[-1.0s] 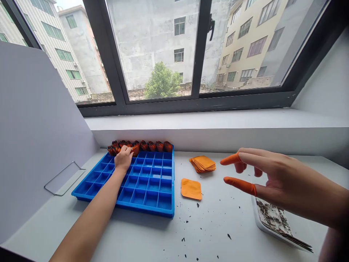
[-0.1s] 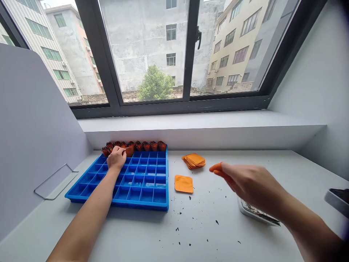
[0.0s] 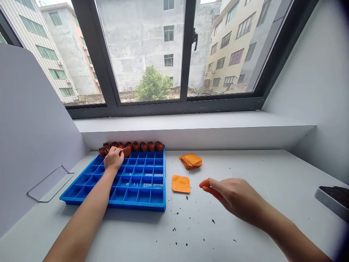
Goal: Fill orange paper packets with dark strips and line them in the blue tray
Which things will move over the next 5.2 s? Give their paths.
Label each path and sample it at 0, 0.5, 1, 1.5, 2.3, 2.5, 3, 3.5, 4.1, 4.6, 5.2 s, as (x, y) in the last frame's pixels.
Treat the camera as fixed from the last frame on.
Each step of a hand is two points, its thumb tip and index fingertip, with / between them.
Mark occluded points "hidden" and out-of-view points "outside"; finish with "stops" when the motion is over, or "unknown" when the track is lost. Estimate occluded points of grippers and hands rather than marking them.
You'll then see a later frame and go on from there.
orange paper packet: (181, 183) (181, 183) (185, 182) (184, 187) (198, 198) (198, 199) (203, 208) (199, 196) (198, 196) (191, 189) (182, 179)
dark strip: hidden hidden hidden hidden hidden hidden hidden hidden (260, 210) (207, 176) (188, 162)
left hand: (122, 152)/(123, 151) (135, 152)/(132, 151) (184, 195)/(185, 179) (179, 191)/(180, 196) (192, 196)/(196, 205) (198, 205)/(203, 201) (202, 209)/(213, 212) (194, 198)/(205, 197) (195, 200)/(199, 193) (192, 192)/(196, 191) (182, 182)/(186, 184)

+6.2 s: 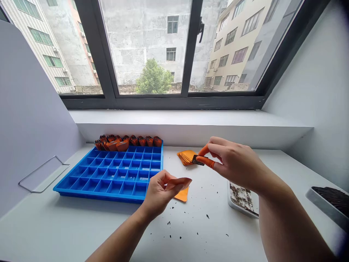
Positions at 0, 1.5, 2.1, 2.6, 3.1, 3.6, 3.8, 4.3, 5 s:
dark strip: (197, 160) (198, 171) (188, 173) (181, 168) (173, 176) (173, 176) (175, 177) (182, 178) (181, 176)
left hand: (186, 184)/(175, 187) (188, 190)/(186, 190) (186, 186)/(179, 183) (191, 194)/(180, 183) (190, 193)/(181, 181) (189, 192)/(179, 179) (189, 192)/(178, 180) (190, 191)/(180, 184) (186, 187)/(182, 183)
right hand: (199, 156)/(204, 157) (200, 168)/(205, 166) (193, 171)/(194, 170) (188, 166)/(188, 164) (178, 172)/(180, 172) (178, 172)/(179, 172) (180, 173)/(182, 173) (188, 175)/(190, 174) (182, 176)/(183, 174)

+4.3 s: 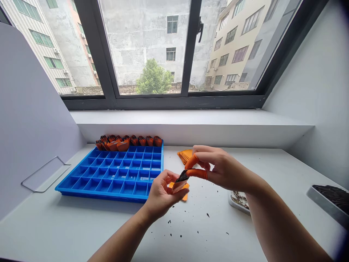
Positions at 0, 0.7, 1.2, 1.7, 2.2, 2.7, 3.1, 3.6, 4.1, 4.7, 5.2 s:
orange paper packet: (179, 186) (176, 184) (176, 181) (174, 182) (172, 180) (171, 181) (171, 180) (172, 182) (170, 180) (169, 179) (171, 180)
dark strip: (182, 177) (180, 174) (178, 174) (181, 179) (181, 179) (181, 180) (181, 181) (182, 181) (175, 177) (172, 175) (172, 177)
left hand: (189, 190)/(180, 183) (186, 186)/(182, 182) (184, 183)/(180, 181) (177, 182)/(176, 181) (173, 185)/(176, 175) (176, 180)/(176, 172) (175, 181)/(176, 172) (176, 181)/(175, 173) (173, 181)/(172, 172) (174, 177)/(173, 173) (180, 182)/(177, 179)
right hand: (188, 173)/(189, 173) (182, 174)/(183, 173) (179, 173)/(180, 172) (186, 181)/(184, 177) (188, 178)/(187, 180) (189, 178)/(189, 182) (188, 180)/(188, 183) (188, 179)/(188, 182) (182, 175)/(180, 175) (182, 178)/(179, 177) (178, 178)/(178, 175)

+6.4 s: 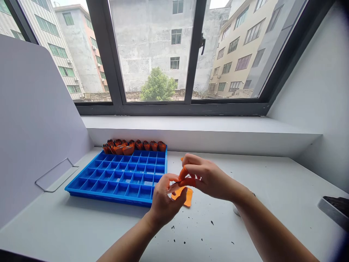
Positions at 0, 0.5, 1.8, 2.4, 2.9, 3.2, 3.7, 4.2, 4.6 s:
orange paper packet: (177, 185) (187, 182) (137, 148) stops
left hand: (184, 188)/(181, 182) (179, 181)/(182, 180) (134, 150)/(134, 151) (133, 150)/(135, 149) (134, 151)/(134, 149) (133, 152)/(128, 149) (134, 147)/(131, 151) (182, 197)/(183, 192) (186, 206)/(184, 203)
right hand: (181, 178)/(184, 181) (188, 174)/(192, 179) (199, 185)/(196, 174) (195, 193)/(191, 184) (193, 197)/(188, 189) (190, 199)/(187, 191) (191, 192)/(186, 199) (195, 196)/(188, 201) (192, 195)/(193, 201)

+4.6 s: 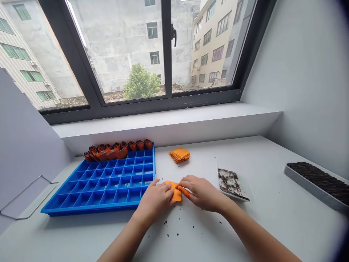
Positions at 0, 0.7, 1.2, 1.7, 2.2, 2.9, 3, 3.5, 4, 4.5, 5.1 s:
orange paper packet: (174, 191) (176, 192) (172, 181) (177, 187) (178, 196) (175, 190) (175, 187) (169, 182) (167, 182) (156, 177) (156, 177)
dark strip: hidden hidden hidden hidden hidden hidden hidden (236, 194) (190, 173) (155, 165) (156, 167)
left hand: (177, 200)/(175, 198) (165, 192)/(173, 197) (166, 187)/(173, 185) (173, 194)/(179, 193) (176, 201)/(182, 196) (170, 192)/(178, 190) (169, 191)/(178, 190) (168, 188)/(171, 186) (169, 188)/(171, 186) (159, 182)/(160, 177) (157, 180)/(158, 178)
right hand: (181, 189)/(182, 194) (184, 178)/(181, 172) (184, 182)/(179, 172) (179, 189)/(179, 191) (177, 201)/(185, 197) (226, 191)/(230, 189) (237, 199)/(240, 196) (238, 192)/(241, 192) (193, 172)/(192, 169) (153, 163)/(155, 163) (154, 167)/(156, 166)

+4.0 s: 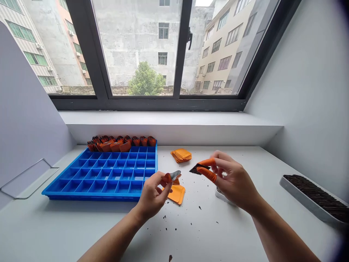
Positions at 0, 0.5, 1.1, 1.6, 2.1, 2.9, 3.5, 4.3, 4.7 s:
orange paper packet: (172, 177) (162, 171) (162, 172) (158, 166) (158, 165) (159, 169) (161, 169) (154, 169) (145, 146)
dark strip: (196, 170) (164, 159) (165, 160) (162, 161) (157, 160) hidden hidden hidden hidden
left hand: (172, 182)/(174, 181) (164, 176)/(165, 172) (162, 174)/(162, 173) (157, 170)/(161, 168) (154, 170)/(160, 168) (154, 171)/(161, 169) (162, 175)/(164, 169) (159, 174)/(160, 170) (161, 175)/(155, 166)
right hand: (200, 168)/(198, 167) (163, 156)/(163, 157) (163, 160)/(164, 160) (163, 167)/(162, 159) (162, 162)/(160, 159) (161, 165)/(162, 165) (168, 158)/(167, 161) (158, 163)/(158, 164) (152, 142)/(149, 145)

